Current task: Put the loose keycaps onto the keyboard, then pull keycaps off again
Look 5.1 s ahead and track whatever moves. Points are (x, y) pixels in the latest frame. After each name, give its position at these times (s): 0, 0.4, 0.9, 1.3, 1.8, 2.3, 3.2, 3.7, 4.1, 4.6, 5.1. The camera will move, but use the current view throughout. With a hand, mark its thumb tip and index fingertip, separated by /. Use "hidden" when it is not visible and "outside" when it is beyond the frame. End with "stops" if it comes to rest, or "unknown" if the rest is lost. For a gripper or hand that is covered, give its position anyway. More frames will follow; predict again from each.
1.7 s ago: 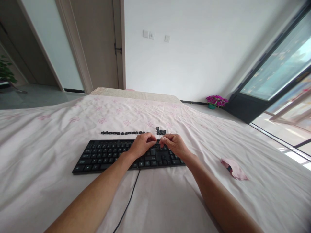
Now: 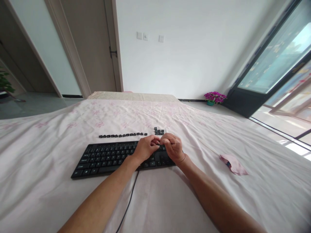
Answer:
wire keycap puller: (162, 140) (161, 132) (163, 131) (164, 131) (165, 131) (166, 131) (164, 141) (164, 141) (165, 140) (169, 137) (175, 137)
black keycap: hidden (155, 134) (160, 133) (160, 126) stops
left hand: (158, 147)/(161, 142) (156, 142)/(155, 133) (156, 142)/(154, 132) (155, 142)/(157, 136) (155, 142)/(157, 138) (155, 142)/(158, 139) (156, 145)/(159, 143) (157, 146)/(160, 144) (160, 150)/(163, 147) (166, 147)/(164, 148) (165, 146)/(165, 146)
right hand: (164, 137)/(162, 146) (161, 134)/(160, 137) (162, 133)/(163, 135) (163, 126)/(163, 126) (161, 127)/(161, 127) (162, 123)/(162, 126) (164, 141)/(163, 143) (163, 140)/(163, 144) (161, 140)/(163, 145) (163, 138)/(164, 146) (169, 133)/(168, 145)

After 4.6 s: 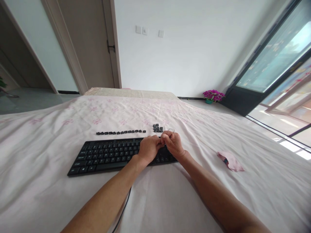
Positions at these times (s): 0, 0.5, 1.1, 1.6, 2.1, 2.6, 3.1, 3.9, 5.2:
wire keycap puller: (168, 134) (174, 134) hidden hidden (165, 128) (165, 127) (167, 122) (169, 141) (167, 147)
black keycap: hidden hidden (156, 139) (162, 140) (162, 124) (160, 125) stops
left hand: (165, 145)/(163, 145) (164, 143)/(164, 143) (146, 133)/(150, 132) (145, 136)/(148, 136) (146, 136)/(148, 137) (146, 136)/(148, 137) (146, 136)/(148, 137) (152, 147)/(156, 146) (152, 149)/(156, 148)
right hand: (161, 135)/(163, 143) (168, 130)/(167, 142) (157, 138)/(160, 140) (165, 141)/(164, 141) (165, 123)/(164, 123) (163, 124)/(162, 124) (166, 116)/(164, 122) (166, 138)/(163, 148) (163, 148)/(163, 157)

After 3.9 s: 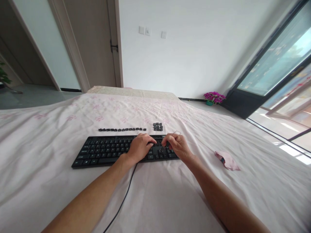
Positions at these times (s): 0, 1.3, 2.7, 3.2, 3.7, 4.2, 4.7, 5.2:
wire keycap puller: (169, 138) (166, 143) (173, 139) (166, 136) (160, 134) (165, 123) (165, 125) (167, 118)
black keycap: hidden hidden hidden (161, 141) (156, 138) (157, 118) (156, 119) (155, 120)
left hand: (152, 144)/(156, 144) (152, 146)/(156, 146) (165, 147)/(164, 151) (160, 146)/(162, 139) (157, 141)/(154, 126) (149, 141)/(152, 137) (149, 140)/(152, 139) (149, 141)/(152, 140)
right hand: (166, 135)/(163, 145) (163, 145)/(162, 154) (170, 137)/(166, 149) (172, 134)/(166, 140) (159, 138)/(158, 139) (159, 118)/(159, 117) (158, 119)/(157, 118) (165, 108)/(160, 118)

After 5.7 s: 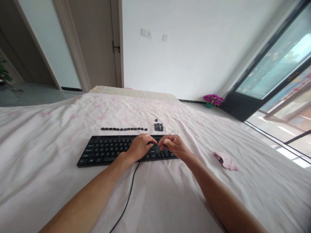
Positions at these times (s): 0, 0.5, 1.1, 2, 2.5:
wire keycap puller: (168, 139) (163, 148) (164, 146) (159, 144) hidden
left hand: (152, 145)/(156, 144) (157, 152)/(158, 152) (162, 156)/(161, 154) (157, 153)/(160, 155) (157, 154)/(160, 156)
right hand: (162, 140)/(158, 146) (160, 148)/(157, 154) (174, 134)/(164, 142) (169, 133)/(165, 151) unknown

